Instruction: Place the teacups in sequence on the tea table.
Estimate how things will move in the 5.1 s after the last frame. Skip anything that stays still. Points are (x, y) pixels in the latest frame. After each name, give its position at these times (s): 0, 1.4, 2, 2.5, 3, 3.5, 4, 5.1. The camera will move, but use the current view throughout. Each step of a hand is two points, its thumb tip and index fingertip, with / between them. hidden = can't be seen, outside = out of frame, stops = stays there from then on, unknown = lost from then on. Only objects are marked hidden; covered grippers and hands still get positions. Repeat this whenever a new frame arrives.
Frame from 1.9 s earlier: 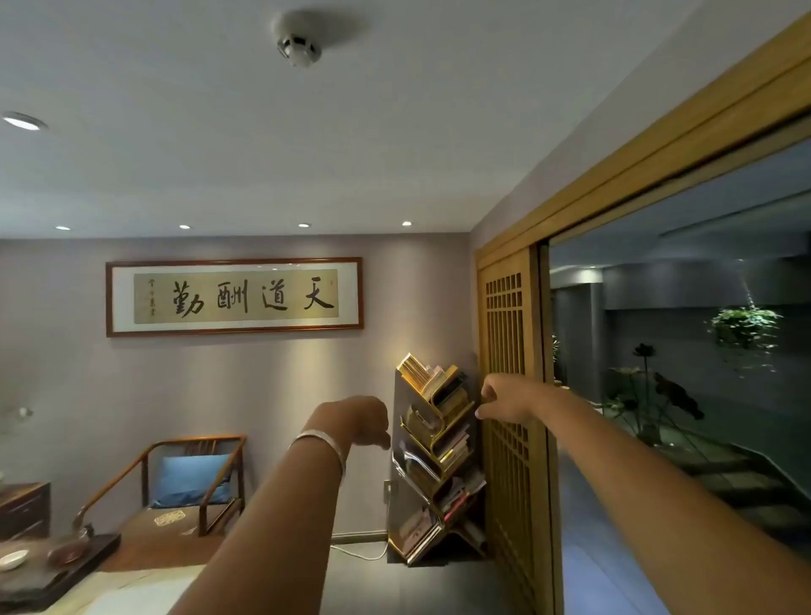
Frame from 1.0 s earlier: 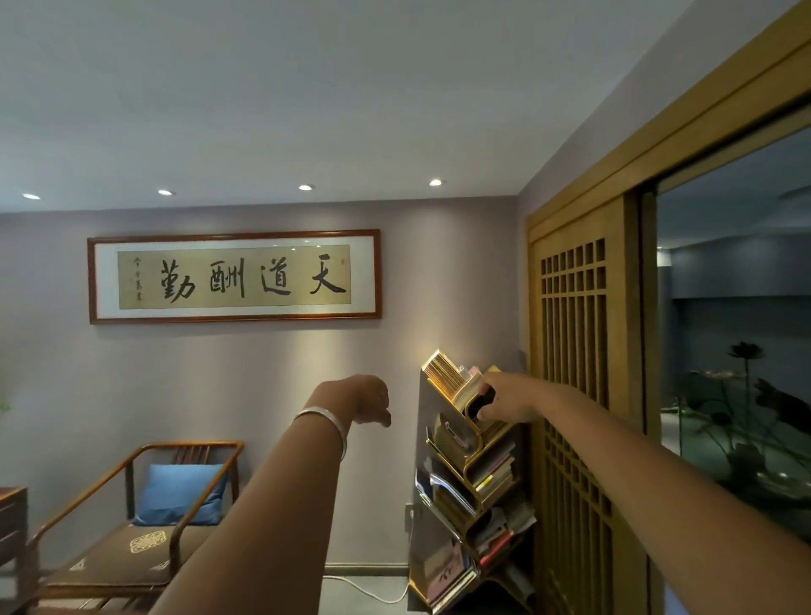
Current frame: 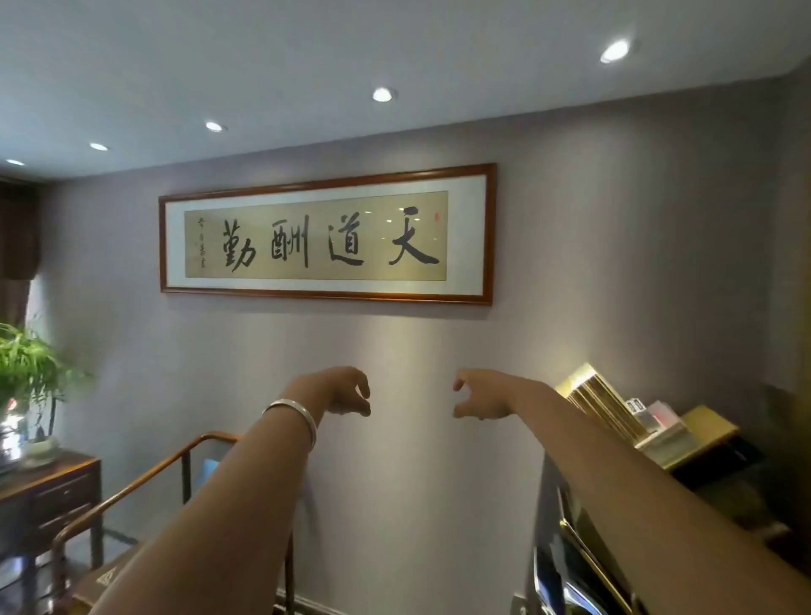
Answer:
left hand: (368, 413)/(366, 400) (108, 370)/(97, 366) outside outside outside outside outside outside
right hand: (451, 411)/(455, 387) (167, 353)/(163, 345) (39, 365)/(26, 358) outside outside outside outside outside

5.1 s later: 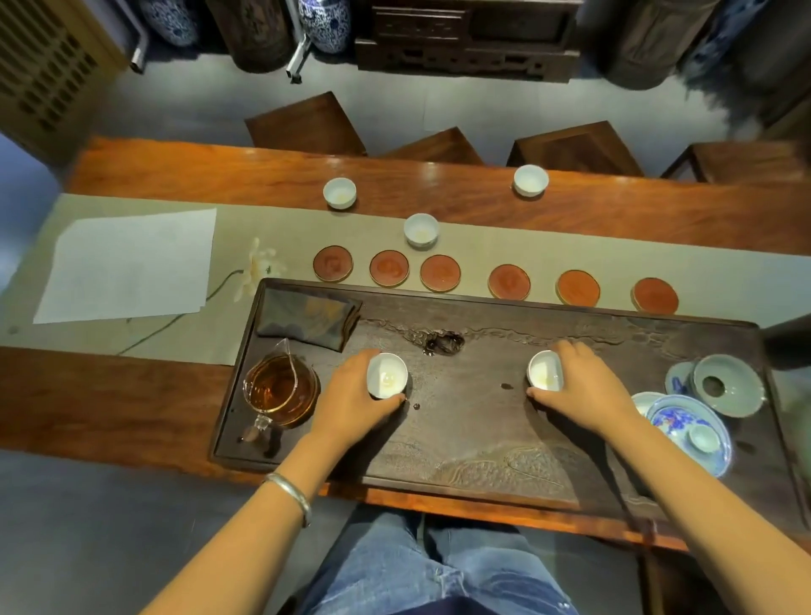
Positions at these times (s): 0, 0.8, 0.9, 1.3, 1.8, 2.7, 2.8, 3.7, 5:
small white teacup: (387, 375) (305, 242) (308, 243) (323, 251) (336, 251) stops
small white teacup: (546, 372) (395, 248) (386, 245) (381, 258) stops
small white teacup: (340, 193) (340, 193) (340, 193) (340, 193) (340, 193) (340, 193) (340, 193) (341, 191) (405, 198)
small white teacup: (421, 230) (421, 230) (421, 230) (421, 230) (421, 230) (421, 230) (421, 230) (421, 228) (480, 225)
left hand: (402, 396)/(383, 353) (327, 256)/(308, 232) (328, 259)/(309, 235) (337, 265)/(323, 241) (347, 267)/(338, 240) (343, 271)/(330, 235) (345, 271)/(328, 232) (345, 204)/(332, 179) (411, 213)/(405, 175)
right hand: (528, 392)/(552, 357) (380, 262)/(399, 227) (371, 257)/(391, 228) (367, 272)/(385, 247) (373, 274)/(387, 243) (372, 272)/(386, 244) (372, 271)/(389, 245) (410, 238)/(433, 210) (462, 242)/(488, 217)

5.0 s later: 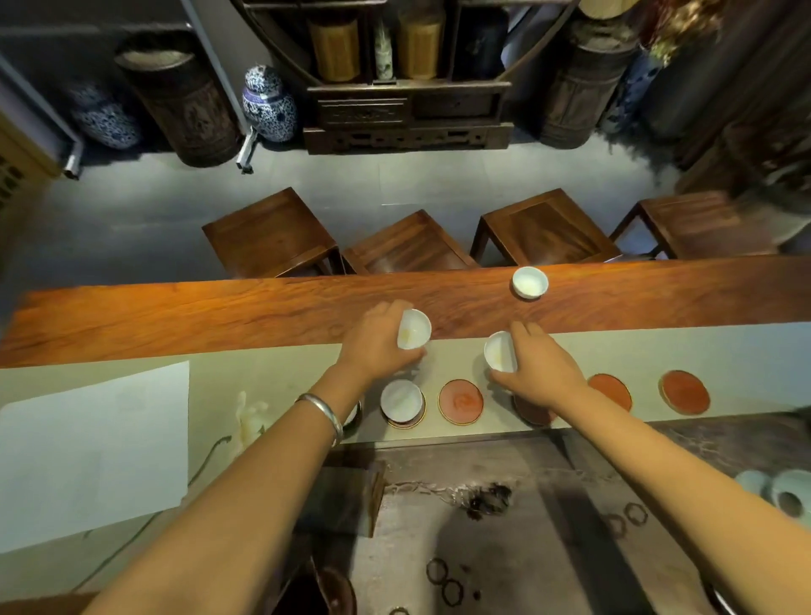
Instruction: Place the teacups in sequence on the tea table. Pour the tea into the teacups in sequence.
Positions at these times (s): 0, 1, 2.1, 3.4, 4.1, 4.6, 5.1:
small white teacup: (412, 330) (465, 387) stops
small white teacup: (502, 353) (547, 389) stops
small white teacup: (530, 283) (530, 283) (530, 283) (569, 314) (616, 386) stops
left hand: (425, 351)/(409, 306) (485, 400)/(464, 360) (505, 411)/(492, 392) (513, 448)/(496, 429) (516, 457)/(496, 426) (474, 493)/(461, 452) outside
right hand: (487, 375)/(507, 342) (535, 401)/(543, 365) (545, 340)/(568, 323) (564, 336)/(581, 302) (608, 407)/(631, 379) (557, 409)/(554, 363) outside/(372, 533)

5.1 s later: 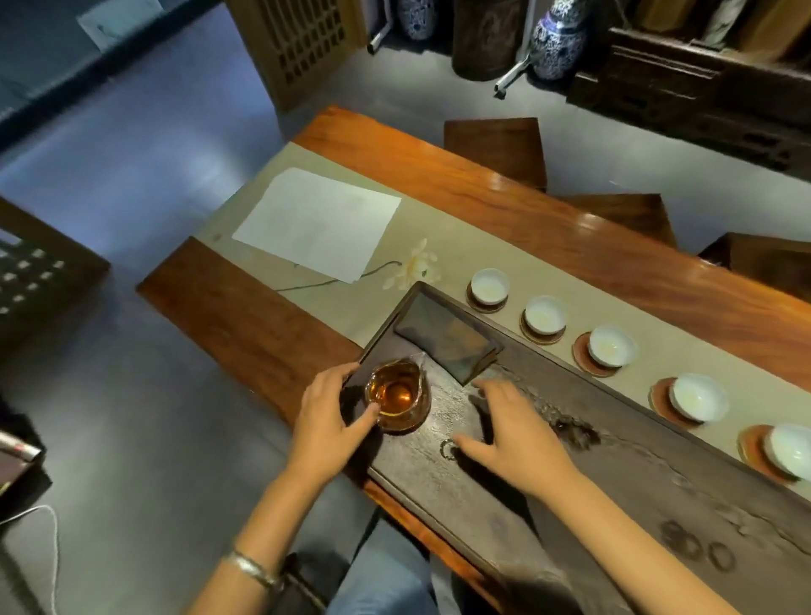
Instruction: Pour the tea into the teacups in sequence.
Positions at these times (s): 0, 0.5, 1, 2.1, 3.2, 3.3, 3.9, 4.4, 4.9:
glass tea pitcher: (398, 394) (395, 390) (395, 390) (476, 293) (462, 280) stops
left hand: (376, 406)/(358, 365) (372, 416)/(361, 421) (371, 433)/(378, 426) (447, 306)/(454, 314) (446, 281)/(449, 291) (444, 282)/(449, 290) (447, 270)/(450, 282) stops
right hand: (451, 432)/(471, 374) (373, 424)/(412, 360) (366, 418)/(410, 364) (442, 308)/(499, 273) (433, 286)/(470, 255) (433, 287)/(468, 256) (432, 280)/(466, 250) stops

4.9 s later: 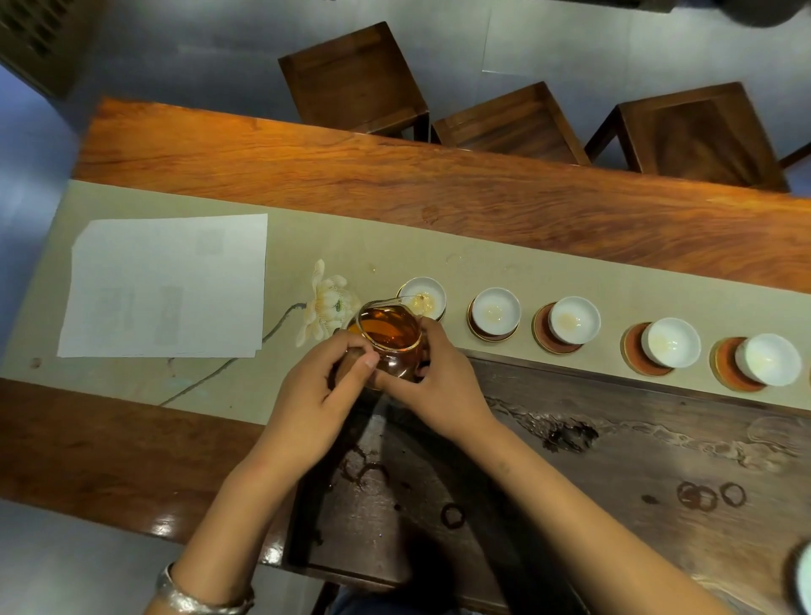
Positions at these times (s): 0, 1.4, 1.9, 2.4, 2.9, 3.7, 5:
glass tea pitcher: (389, 337) (391, 337) (390, 338) (391, 339) (391, 338) (391, 335) (439, 353)
left hand: (373, 353)/(385, 356) (375, 349)/(383, 357) (373, 348)/(382, 356) (374, 347)/(384, 355) (374, 346)/(384, 354) (377, 341)/(384, 352) (425, 374)/(436, 384)
right hand: (358, 370)/(386, 310) (365, 371)/(392, 319) (364, 372)/(392, 320) (364, 370)/(395, 321) (365, 370)/(393, 320) (366, 363)/(391, 317) (415, 384)/(444, 329)

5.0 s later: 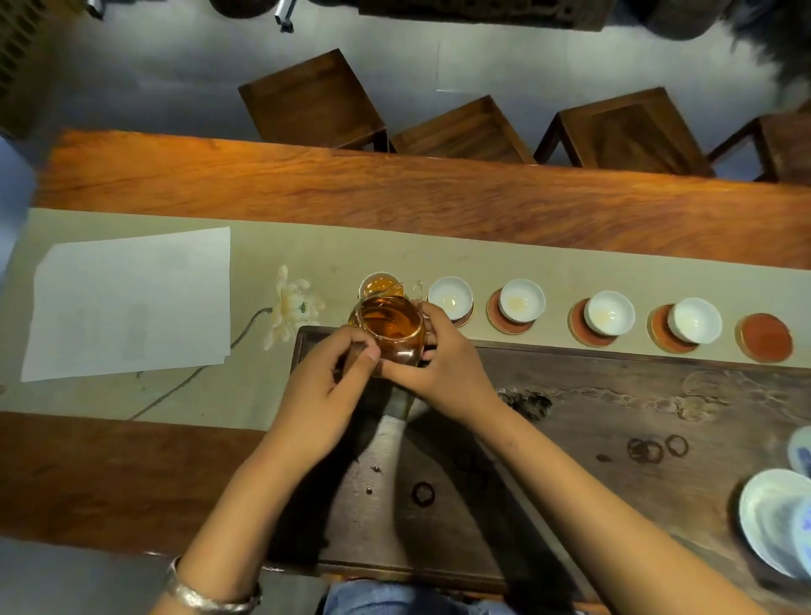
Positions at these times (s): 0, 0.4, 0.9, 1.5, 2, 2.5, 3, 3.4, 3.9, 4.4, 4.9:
glass tea pitcher: (389, 330) (436, 339) (448, 339) (442, 342) (440, 338) (437, 340) (436, 336) (437, 335) (437, 335) (435, 336) (444, 331)
left hand: (375, 347)/(387, 356) (423, 352)/(441, 354) (443, 348)/(458, 345) (437, 346)/(452, 349) (436, 341)/(446, 342) (431, 342)/(441, 347) (432, 334)/(443, 344) (433, 333)/(442, 343) (432, 332)/(442, 344) (431, 332)/(442, 343) (438, 339)/(454, 349)
right hand: (371, 363)/(392, 308) (417, 379)/(433, 325) (429, 374)/(439, 324) (426, 372)/(432, 327) (425, 369)/(430, 323) (420, 369)/(428, 324) (417, 364)/(428, 323) (420, 361)/(429, 321) (418, 361)/(426, 323) (415, 363)/(424, 324) (428, 367)/(434, 317)

